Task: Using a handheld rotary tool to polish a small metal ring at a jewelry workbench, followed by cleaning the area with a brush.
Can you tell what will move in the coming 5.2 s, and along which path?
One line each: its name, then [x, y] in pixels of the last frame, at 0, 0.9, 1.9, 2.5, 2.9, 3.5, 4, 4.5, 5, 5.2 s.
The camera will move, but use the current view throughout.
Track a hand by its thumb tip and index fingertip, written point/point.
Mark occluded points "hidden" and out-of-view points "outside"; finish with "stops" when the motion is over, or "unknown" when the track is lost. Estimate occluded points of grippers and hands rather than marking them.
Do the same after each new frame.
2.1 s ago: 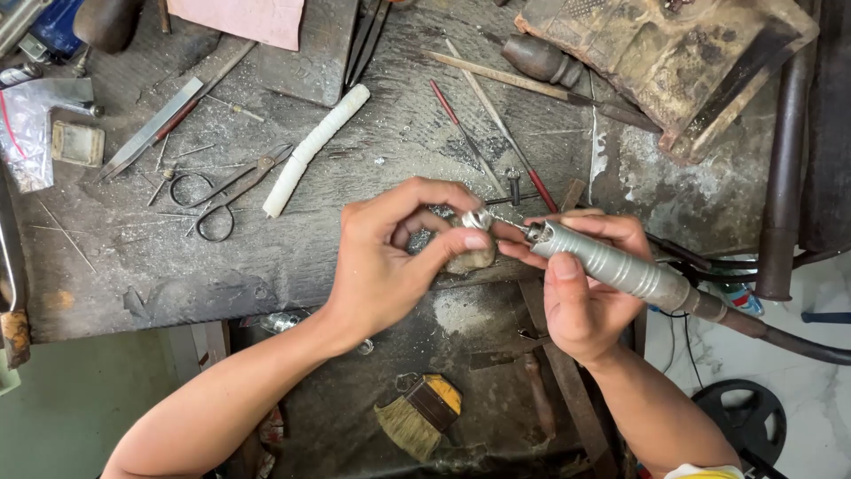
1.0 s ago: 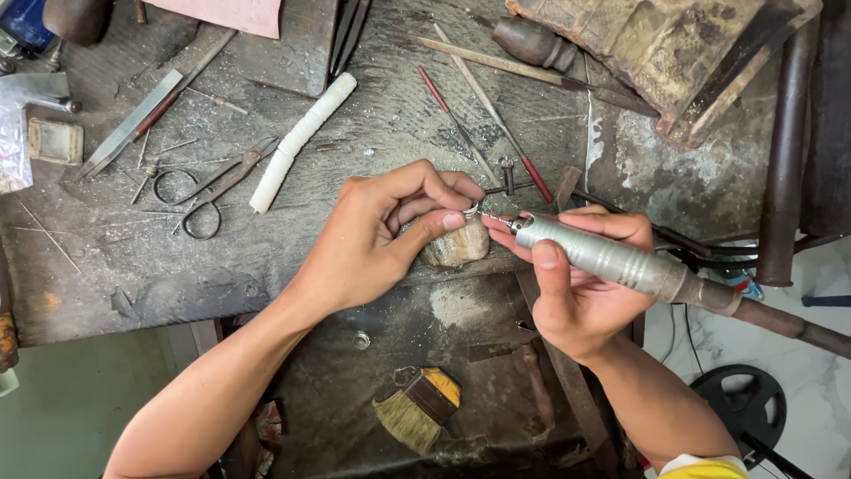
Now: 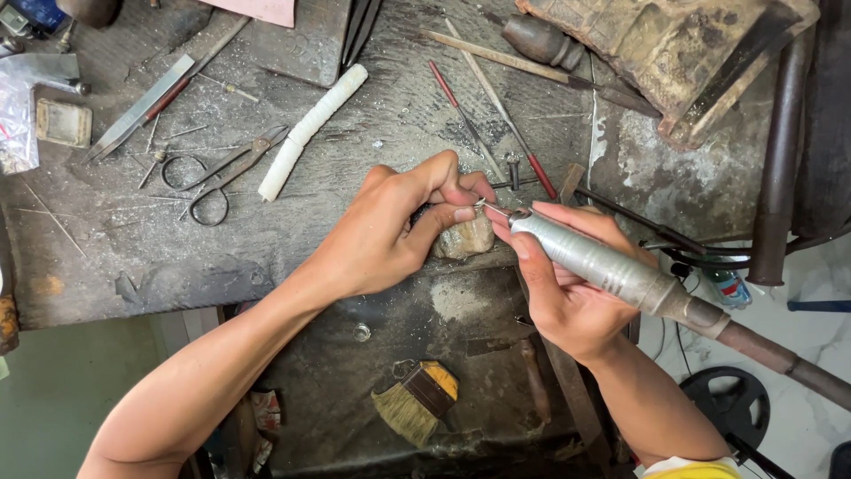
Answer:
silver rotary tool handpiece: [596, 261] [607, 262] [607, 258] [609, 251] [610, 248] [616, 263] [600, 274] [600, 275] [606, 269] [632, 246]
left hand: [465, 204]/[439, 210] [468, 209]/[458, 203] [478, 221]/[453, 195] [484, 223]/[465, 222] [482, 225]/[463, 185] [458, 186]/[475, 177] [473, 212]/[492, 182] [475, 213]/[490, 188] [474, 213]/[492, 182] [476, 216]/[480, 192]
right hand: [516, 238]/[533, 209] [545, 245]/[558, 213] [550, 242]/[560, 213] [556, 234]/[567, 203] [555, 233]/[567, 201] [562, 252]/[573, 213] [543, 267]/[551, 230] [544, 272]/[553, 231] [549, 261]/[565, 223] [571, 231]/[600, 195]

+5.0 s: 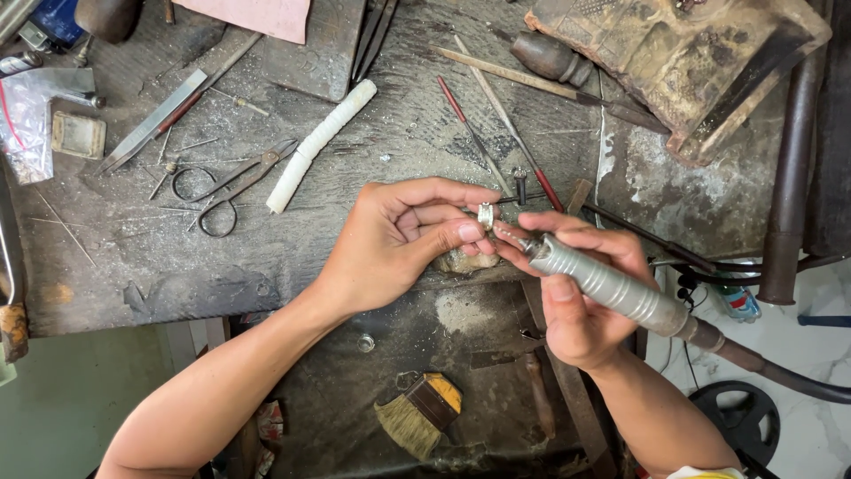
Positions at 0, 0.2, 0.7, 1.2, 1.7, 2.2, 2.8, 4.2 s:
silver rotary tool handpiece: [612, 289] [639, 266] [636, 227] [619, 257] [613, 262] [610, 262] [606, 267] [605, 268]
left hand: [479, 231]/[498, 199] [481, 234]/[486, 209] [481, 229]/[477, 212] [473, 232]/[474, 220] [475, 227]/[449, 239] [475, 222]/[442, 234] [466, 216]/[447, 230] [467, 219]/[450, 232]
right hand: [554, 279]/[570, 241] [576, 249]/[607, 213] [613, 227]/[625, 200] [574, 249]/[600, 226] [563, 246]/[596, 229] [559, 248]/[591, 228] [550, 246]/[584, 232] [548, 248]/[586, 238]

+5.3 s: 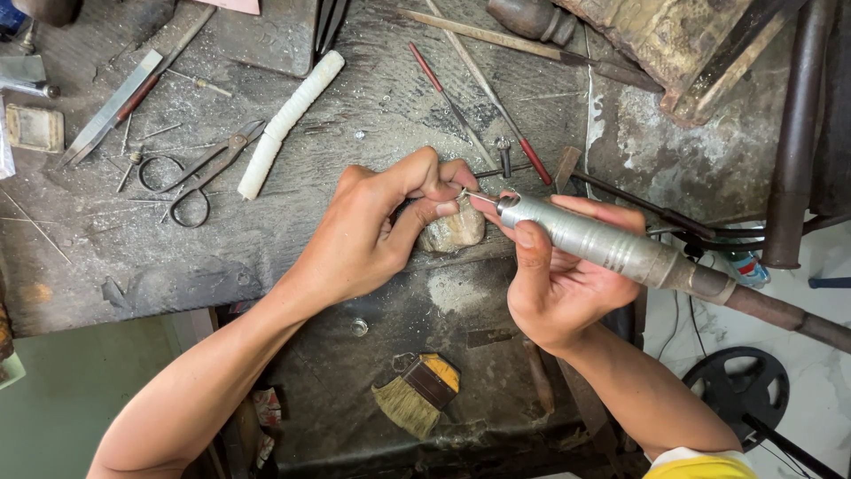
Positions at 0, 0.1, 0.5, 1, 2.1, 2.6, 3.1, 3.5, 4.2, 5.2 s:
silver rotary tool handpiece: [590, 241] [591, 240] [591, 237] [591, 236] [609, 240] [589, 243] [585, 241] [584, 243] [608, 240] [624, 223]
left hand: [447, 196]/[430, 207] [445, 197]/[429, 208] [445, 196]/[422, 208] [447, 195]/[428, 208] [447, 196]/[429, 205] [439, 166]/[465, 165] [445, 169]/[471, 170] [445, 172]/[471, 171] [463, 208]/[478, 173] [460, 210]/[471, 145]
right hand: [522, 221]/[571, 205] [524, 223]/[569, 206] [518, 218]/[566, 202] [517, 222]/[559, 201] [539, 223]/[579, 206] [525, 246]/[555, 211] [523, 247]/[550, 210] [523, 246]/[551, 212] [550, 238]/[578, 208] [575, 216]/[595, 189]

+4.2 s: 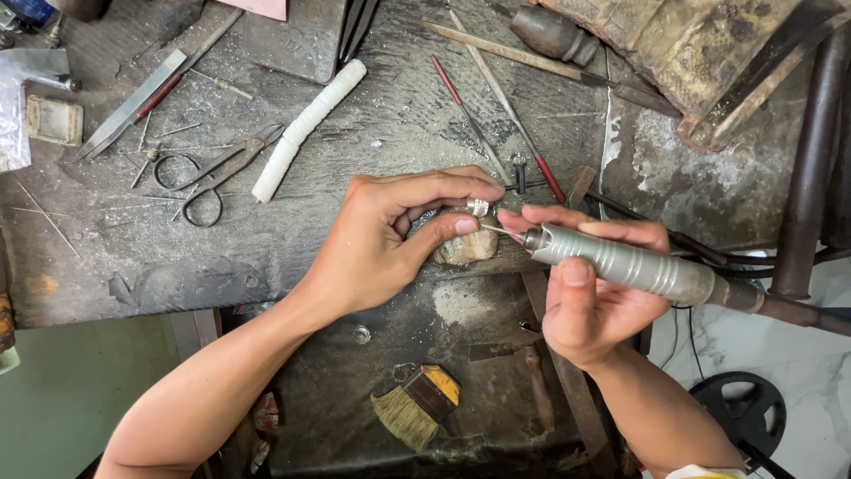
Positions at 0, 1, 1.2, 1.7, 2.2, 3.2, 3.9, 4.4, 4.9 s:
silver rotary tool handpiece: [625, 265] [641, 248] [641, 246] [638, 242] [630, 251] [632, 244] [614, 255] [607, 265] [594, 281]
small silver ring: [477, 208] [478, 208] [479, 208] [443, 186] [438, 170] [438, 170] [474, 210] stops
left hand: [479, 224]/[496, 190] [476, 226]/[492, 163] [474, 224]/[492, 164] [442, 200]/[452, 167] [322, 119]/[294, 100] [445, 185]/[446, 127] [469, 227]/[469, 220] [470, 214]/[450, 225] [464, 210]/[438, 222]
right hand: [567, 260]/[594, 231] [591, 238]/[612, 212] [589, 239]/[612, 212] [582, 235]/[608, 208] [572, 243]/[601, 222] [581, 235]/[616, 211] [555, 244]/[581, 218] [547, 251]/[583, 225] [516, 247]/[573, 227]

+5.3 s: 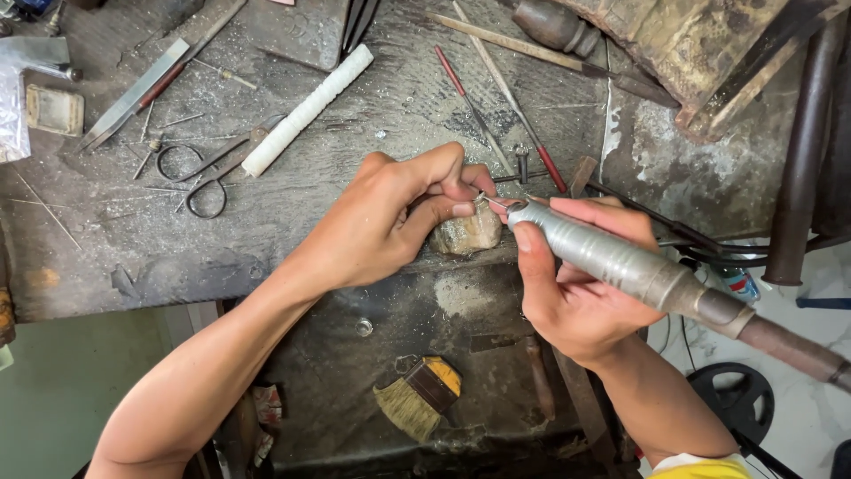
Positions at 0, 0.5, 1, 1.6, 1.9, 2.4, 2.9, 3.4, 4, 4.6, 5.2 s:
silver rotary tool handpiece: [601, 255] [601, 254] [605, 247] [612, 254] [610, 249] [605, 249] [607, 243] [619, 248] [608, 238] [605, 245] [619, 248]
left hand: [465, 200]/[438, 209] [463, 199]/[440, 210] [466, 200]/[437, 211] [466, 197]/[446, 206] [468, 200]/[447, 206] [466, 197]/[438, 208] [460, 197]/[439, 208] [466, 201]/[450, 205] [470, 201]/[445, 207] [464, 198]/[444, 207] [464, 201]/[458, 205]
right hand: [524, 228]/[569, 205] [526, 229]/[570, 206] [529, 224]/[571, 200] [544, 231]/[594, 211] [540, 228]/[579, 204] [524, 220]/[561, 198] [518, 221]/[550, 198] [534, 227]/[575, 199] [524, 222]/[558, 195] [517, 222]/[547, 197] [534, 230]/[567, 201]

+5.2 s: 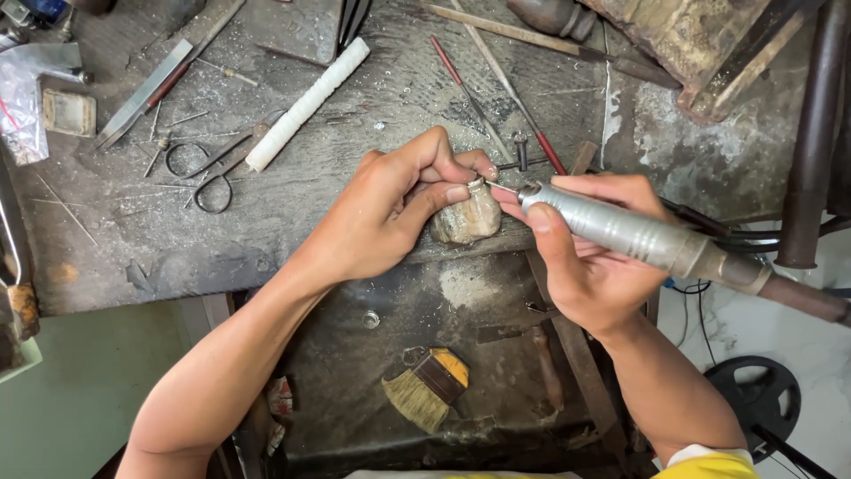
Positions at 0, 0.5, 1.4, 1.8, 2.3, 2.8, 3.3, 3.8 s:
silver rotary tool handpiece: [617, 230] [610, 231] [604, 237] [643, 221] [630, 214] [623, 214] [606, 211] [611, 205]
left hand: [462, 188]/[455, 193] [469, 191]/[455, 193] [467, 189]/[443, 197] [464, 186]/[459, 191] [465, 188]/[464, 183] [462, 170]/[473, 167] [479, 191]/[490, 158] [480, 189]/[490, 160]
right hand: [531, 214]/[564, 185] [528, 218]/[555, 188] [514, 212]/[550, 185] [573, 214]/[605, 174] [571, 210]/[589, 170] [568, 209]/[586, 173] [549, 208]/[563, 171] [562, 202]/[571, 168]

